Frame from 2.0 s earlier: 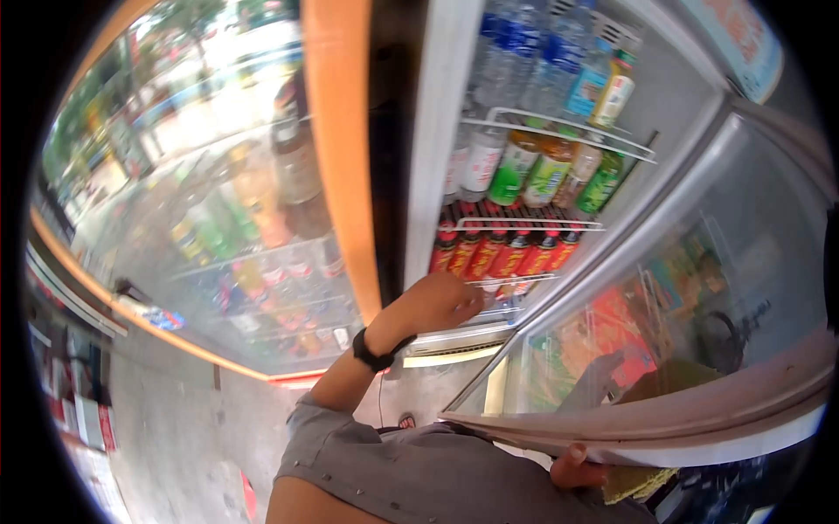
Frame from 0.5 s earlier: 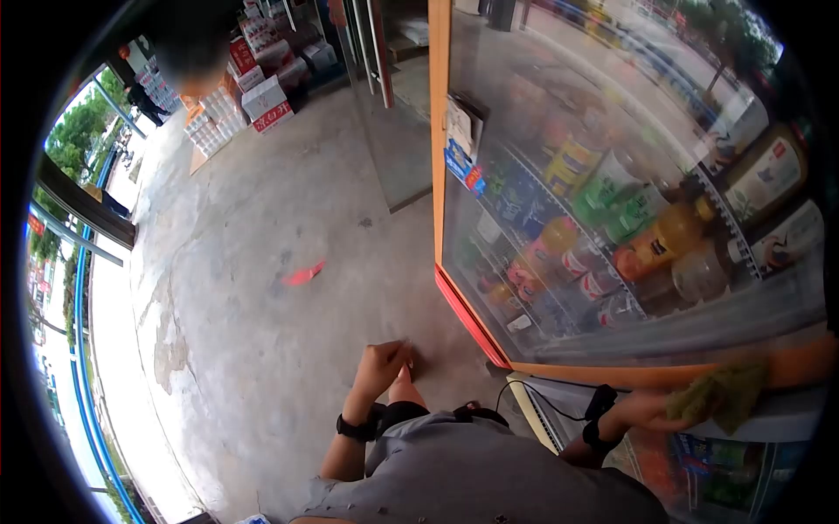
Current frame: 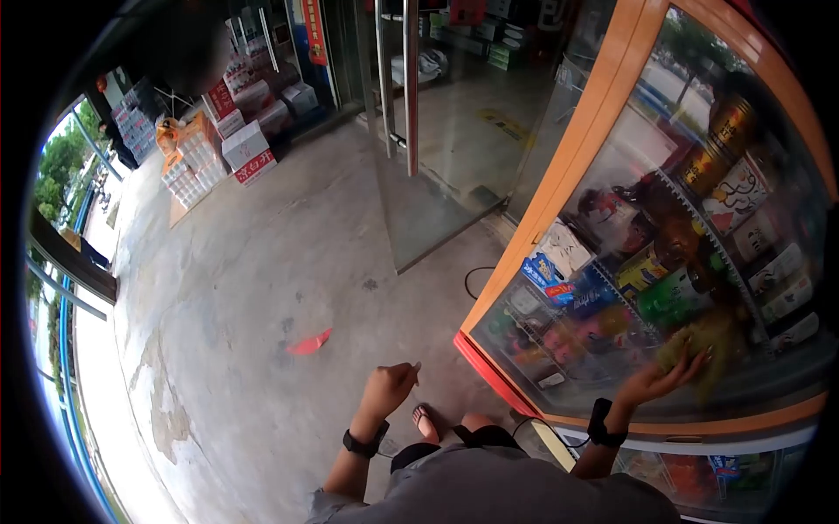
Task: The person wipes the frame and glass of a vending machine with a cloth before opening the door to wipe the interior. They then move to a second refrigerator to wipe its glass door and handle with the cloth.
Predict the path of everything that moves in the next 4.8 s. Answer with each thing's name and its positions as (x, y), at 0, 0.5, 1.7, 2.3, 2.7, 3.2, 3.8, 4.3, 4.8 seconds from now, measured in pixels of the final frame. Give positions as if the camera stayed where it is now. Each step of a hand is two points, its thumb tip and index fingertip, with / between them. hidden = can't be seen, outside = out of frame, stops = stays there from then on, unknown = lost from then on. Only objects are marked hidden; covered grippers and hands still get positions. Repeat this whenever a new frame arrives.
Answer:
olive green cleaning cloth: (701, 347) (601, 226) (560, 199) (537, 242) (573, 279) (563, 247) (508, 269) (528, 235) (523, 243)
left hand: (417, 368)/(412, 381) (423, 294)/(419, 301) (515, 194)/(541, 174) (503, 254)/(520, 218) (537, 299)/(562, 286) (529, 249)/(546, 211) (505, 271)/(515, 246) (523, 243)/(530, 216) (507, 253)/(527, 225)
right hand: (673, 356)/(690, 341) (578, 262)/(591, 237) (524, 184)/(530, 172) (515, 243)/(520, 227) (546, 285)/(554, 277) (531, 243)/(539, 224) (486, 266)/(492, 249) (511, 231)/(517, 209) (497, 250)/(504, 230)

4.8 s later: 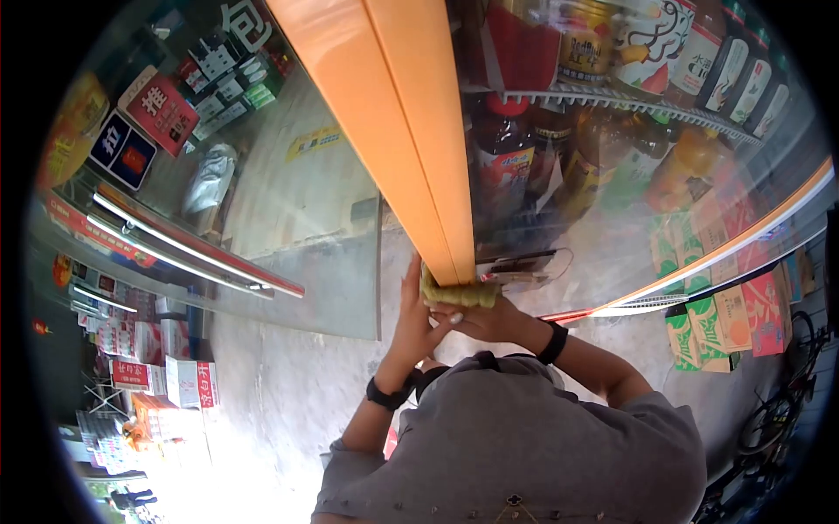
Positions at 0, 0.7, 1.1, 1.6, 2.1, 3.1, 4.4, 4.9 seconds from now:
olive green cleaning cloth: (459, 292) (478, 311) (479, 312) (464, 316) (498, 301) (633, 296) (610, 303) (569, 314)
left hand: (456, 315)/(443, 271) (454, 329)/(449, 332) (460, 315)/(464, 328) (450, 317)/(456, 328) (489, 303)/(493, 323) (632, 300)/(628, 311) (606, 310)/(606, 314) (569, 321)/(566, 330)
right hand: (447, 326)/(431, 304) (489, 331)/(474, 318) (484, 335)/(478, 319) (484, 317)/(471, 334) (509, 305)/(492, 317) (643, 295)/(632, 297) (618, 301)/(615, 297) (573, 312)/(569, 313)

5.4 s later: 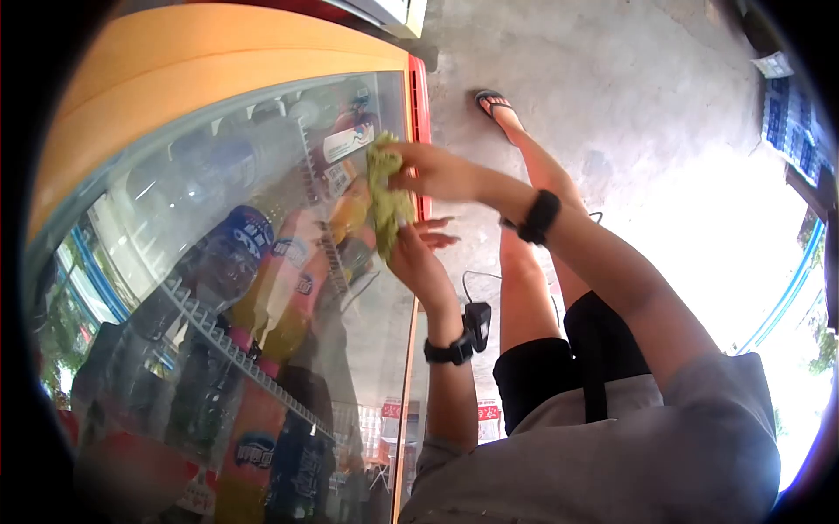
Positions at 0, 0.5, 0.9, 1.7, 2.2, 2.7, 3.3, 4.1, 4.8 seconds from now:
olive green cleaning cloth: (387, 194) (413, 259) (310, 389) (354, 447) (390, 379) outside outside outside (393, 511)
left hand: (406, 219)/(425, 216) (408, 277)/(423, 272) (343, 452)/(342, 408) (387, 459)/(381, 428) (393, 427)/(427, 408) outside outside outside (413, 519)/(398, 510)
right hand: (387, 186)/(369, 160) (406, 254)/(405, 243) (373, 461)/(336, 440) (394, 491)/(390, 472) (392, 384)/(399, 364) outside outside outside (413, 509)/(403, 502)

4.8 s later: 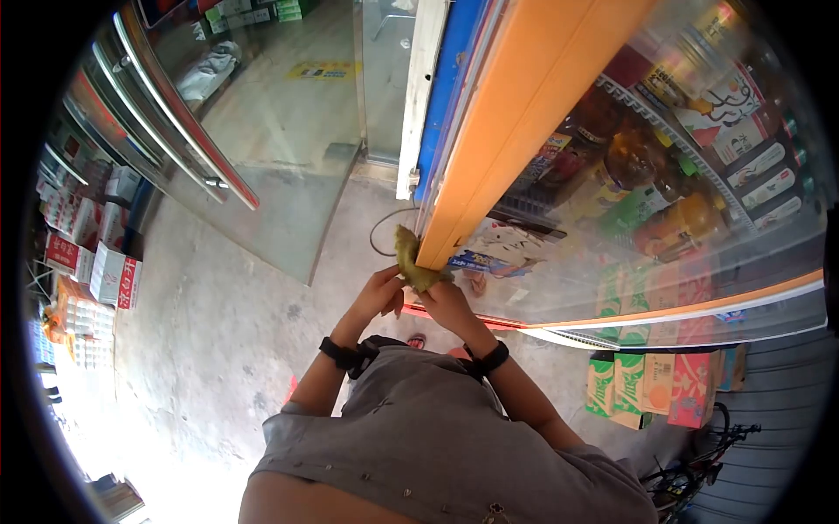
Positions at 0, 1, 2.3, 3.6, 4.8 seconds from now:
olive green cleaning cloth: (416, 265) (418, 251) (415, 287) (378, 326) (143, 168)
left hand: (403, 281)/(415, 271) (383, 257)/(408, 242) (400, 280)/(405, 299) unknown
right hand: (416, 287)/(414, 277) (425, 279)/(424, 270) (424, 308)/(424, 303) (396, 341)/(399, 337) (153, 171)/(150, 164)

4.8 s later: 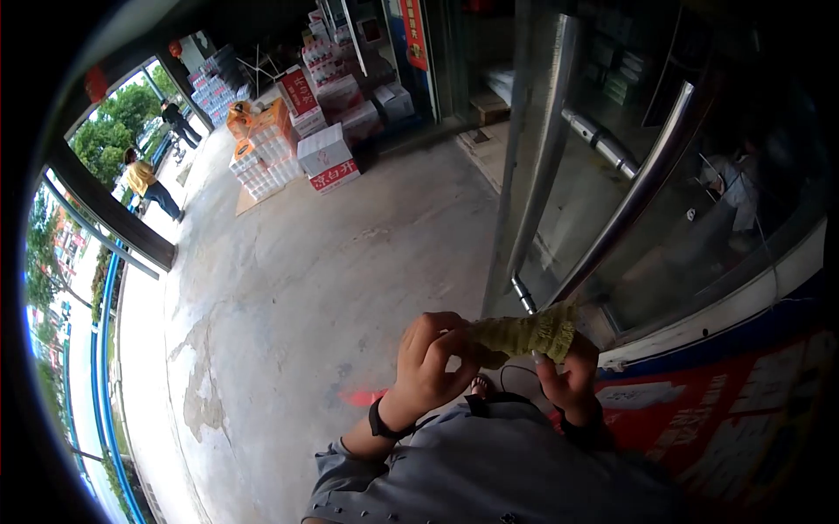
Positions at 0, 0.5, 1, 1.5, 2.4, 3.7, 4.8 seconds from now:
olive green cleaning cloth: (524, 334) (626, 229) (603, 237) (585, 261) (580, 278) (571, 280) (570, 280)
glass shop door with long steel handles: (642, 196) (642, 196) (632, 181) (642, 188) (641, 192) (634, 194) (630, 192)
left hand: (465, 349)/(465, 333) (565, 261)/(595, 243) (549, 296)/(583, 262) (542, 304)/(569, 276) (439, 367)/(470, 425) (500, 468)/(498, 465) (501, 464)/(502, 482)
right hand: (532, 353)/(535, 339) (587, 261)/(639, 223) (585, 256)/(606, 225) (573, 288)/(592, 264) (561, 290)/(592, 267) (554, 298)/(591, 271) (560, 296)/(584, 273)

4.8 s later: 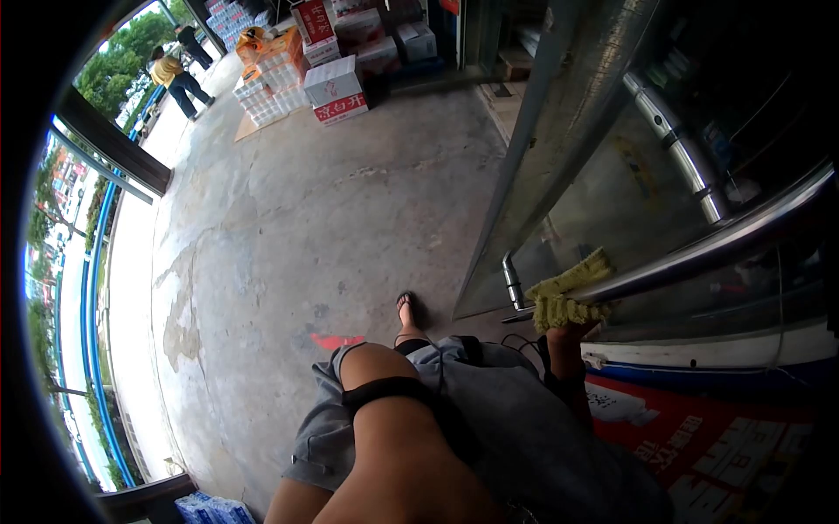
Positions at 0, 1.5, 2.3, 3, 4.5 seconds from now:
glass shop door with long steel handles: (671, 210) (676, 222) (690, 227) (692, 229) hidden
left hand: outside (327, 144)/(337, 199) (339, 139)/(342, 191) (316, 156)/(338, 205) (400, 107)/(394, 150)

